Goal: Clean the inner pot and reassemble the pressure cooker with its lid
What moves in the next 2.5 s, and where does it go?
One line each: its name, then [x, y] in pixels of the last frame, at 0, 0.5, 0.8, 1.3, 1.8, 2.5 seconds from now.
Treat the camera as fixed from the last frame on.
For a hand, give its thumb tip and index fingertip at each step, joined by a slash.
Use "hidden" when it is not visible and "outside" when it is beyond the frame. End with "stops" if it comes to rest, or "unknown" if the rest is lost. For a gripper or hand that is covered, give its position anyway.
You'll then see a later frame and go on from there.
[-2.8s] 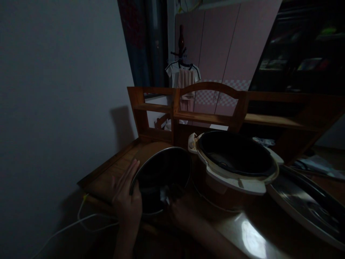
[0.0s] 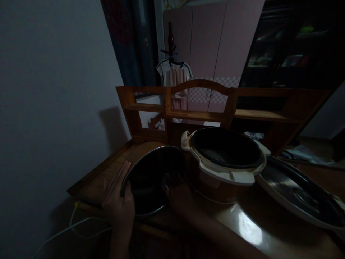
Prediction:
black inner pot with bronze exterior: [154, 178] [153, 176] [148, 180] [143, 179] [149, 175] [148, 176]
white wiping tissue: [165, 183] [142, 205] [150, 206] [146, 207] [146, 202] [151, 201]
left hand: [132, 179]/[131, 164] [131, 179]/[130, 164] [123, 182]/[121, 168] [122, 180]/[111, 168] [138, 193]/[136, 191] [133, 190]/[127, 190]
right hand: [165, 188]/[165, 175] [144, 213]/[136, 211] [156, 213]/[148, 204] [151, 213]/[146, 200] [150, 208]/[144, 198] [152, 212]/[149, 195]

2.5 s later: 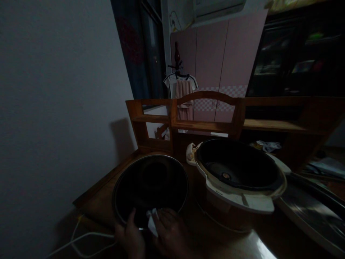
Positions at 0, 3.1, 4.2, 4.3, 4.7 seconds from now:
black inner pot with bronze exterior: [151, 191] [154, 185] [158, 190] stops
white wiping tissue: [153, 221] [154, 220] [155, 219] [155, 219] [167, 211]
left hand: [135, 207]/[129, 206] [126, 204]/[85, 200] [134, 201]/[131, 197] [134, 199]/[131, 195] [133, 202]/[131, 200]
right hand: [154, 235]/[151, 214] [157, 222]/[153, 212] [157, 228]/[150, 216] [157, 228]/[150, 216] [171, 215]/[164, 200]

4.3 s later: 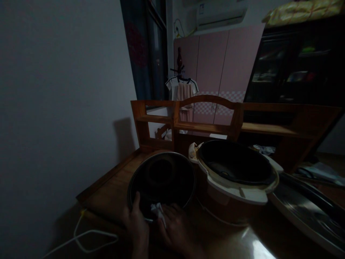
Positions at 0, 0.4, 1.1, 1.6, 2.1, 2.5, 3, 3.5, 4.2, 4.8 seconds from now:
white wiping tissue: [158, 212] [170, 204] [167, 197] [162, 207] [162, 207] [162, 207] [163, 208] [162, 209] [160, 211] [171, 196]
left hand: [139, 193]/[136, 190] [138, 195]/[135, 194] [136, 202]/[127, 189] [139, 199]/[134, 184] [140, 196]/[136, 181] [140, 195]/[136, 180] [142, 194]/[138, 179] [142, 194]/[139, 178] [140, 194]/[136, 179] [146, 194]/[144, 178]
right hand: [160, 220]/[153, 209] [174, 208]/[167, 194] [171, 208]/[165, 193] [166, 211]/[159, 204] [164, 217]/[159, 204] stops

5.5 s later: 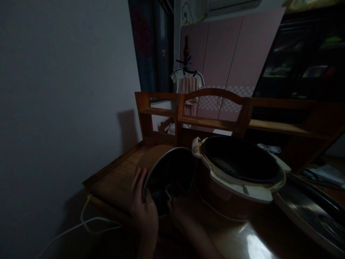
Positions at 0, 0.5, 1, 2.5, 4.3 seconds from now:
white wiping tissue: [169, 192] [159, 196] hidden [163, 198] [179, 178]
right hand: [168, 200]/[164, 188] [163, 203]/[155, 199] unknown

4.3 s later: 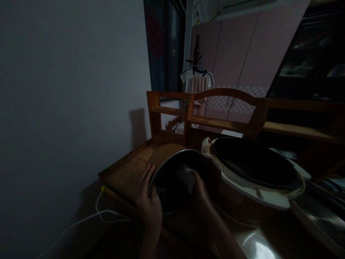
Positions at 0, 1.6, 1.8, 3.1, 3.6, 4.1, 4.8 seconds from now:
white wiping tissue: [187, 177] hidden [179, 184] [173, 197] [178, 192] [184, 187] [184, 187]

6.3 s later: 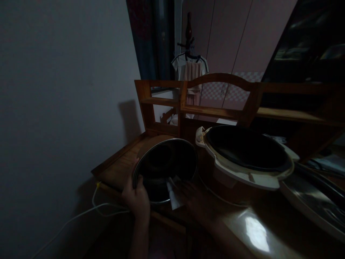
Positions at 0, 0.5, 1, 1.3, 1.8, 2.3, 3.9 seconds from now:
white wiping tissue: [175, 194] [175, 193] [175, 194] [175, 194] [170, 195] [160, 192] [159, 186]
left hand: [141, 174]/[137, 164] [141, 174]/[139, 166] [141, 175]/[139, 166] [143, 177]/[132, 168] [147, 184]/[136, 180] [141, 176]/[133, 166] [140, 171]/[136, 159]
right hand: [184, 198]/[171, 189] [184, 199]/[171, 189] [184, 199]/[171, 189] [181, 198]/[170, 190] [175, 199]/[165, 189] [171, 204]/[159, 192] [166, 192]/[160, 183]

